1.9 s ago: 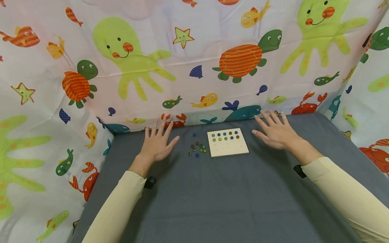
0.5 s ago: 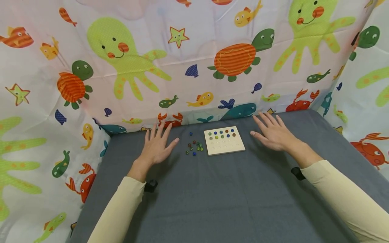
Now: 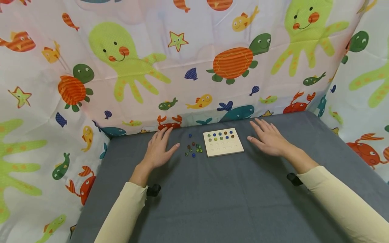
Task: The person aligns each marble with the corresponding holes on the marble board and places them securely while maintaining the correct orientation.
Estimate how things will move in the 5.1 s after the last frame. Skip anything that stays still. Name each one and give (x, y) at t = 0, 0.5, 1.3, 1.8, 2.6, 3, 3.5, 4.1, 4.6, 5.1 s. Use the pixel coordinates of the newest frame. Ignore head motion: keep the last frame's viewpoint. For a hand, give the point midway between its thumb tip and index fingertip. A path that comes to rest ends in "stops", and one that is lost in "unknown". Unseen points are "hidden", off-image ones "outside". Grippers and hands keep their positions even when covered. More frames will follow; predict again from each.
left hand: (178, 135) (181, 138) (183, 144) (185, 149) (188, 152) stops
right hand: (250, 130) (247, 133) (241, 138) (239, 140) (238, 141) stops

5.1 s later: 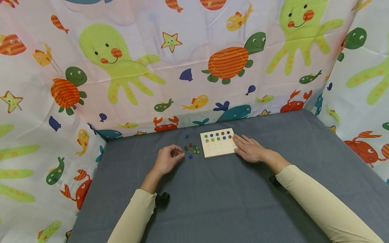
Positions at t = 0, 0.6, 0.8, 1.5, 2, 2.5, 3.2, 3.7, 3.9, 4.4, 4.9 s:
green glass marble: (183, 152) (190, 149) (193, 148) (200, 146) (205, 145) (208, 144) (217, 142) (221, 141) (223, 141) (227, 141) (231, 140)
left hand: (185, 153) (192, 150) (195, 149) (202, 147) (208, 146) (211, 144) (219, 143) (223, 141) (225, 141) (229, 140) (232, 139)

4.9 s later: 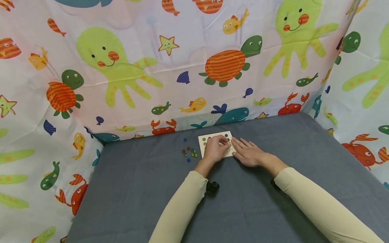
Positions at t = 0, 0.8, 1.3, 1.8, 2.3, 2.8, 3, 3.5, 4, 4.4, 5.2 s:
left hand: (230, 142) (230, 142) (230, 143) (230, 144) (228, 145) (224, 145) (221, 145) (213, 145) (202, 146) (195, 148) (189, 155)

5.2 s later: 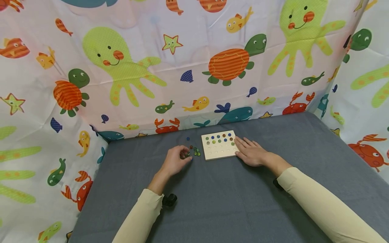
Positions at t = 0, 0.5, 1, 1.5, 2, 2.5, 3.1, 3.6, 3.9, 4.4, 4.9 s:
blue glass marble: (192, 159) (192, 159) (192, 158) (191, 158) (191, 158) (192, 155) (195, 153) (197, 152) (199, 152) (203, 151) (207, 150)
left hand: (192, 154) (192, 158) (193, 158) (194, 158) (194, 159) (194, 156) (197, 154) (199, 153) (201, 153) (205, 152) (209, 151)

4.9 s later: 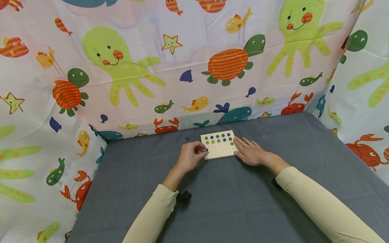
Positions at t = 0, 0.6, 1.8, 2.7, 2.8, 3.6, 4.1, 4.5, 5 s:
blue glass marble: (206, 150) (213, 149) (225, 148) (232, 146) stops
left hand: (209, 151) (215, 150) (227, 148) (233, 146) (234, 146) (234, 146) (234, 147) (232, 148) (225, 149)

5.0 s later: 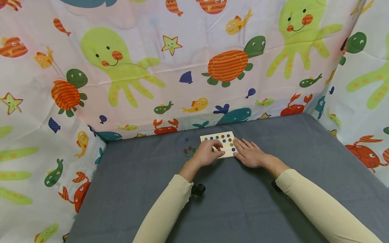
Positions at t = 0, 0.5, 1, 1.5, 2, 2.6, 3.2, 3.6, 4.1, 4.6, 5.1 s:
left hand: (225, 150) (214, 150) (202, 148) (192, 146) (186, 149) (188, 154) stops

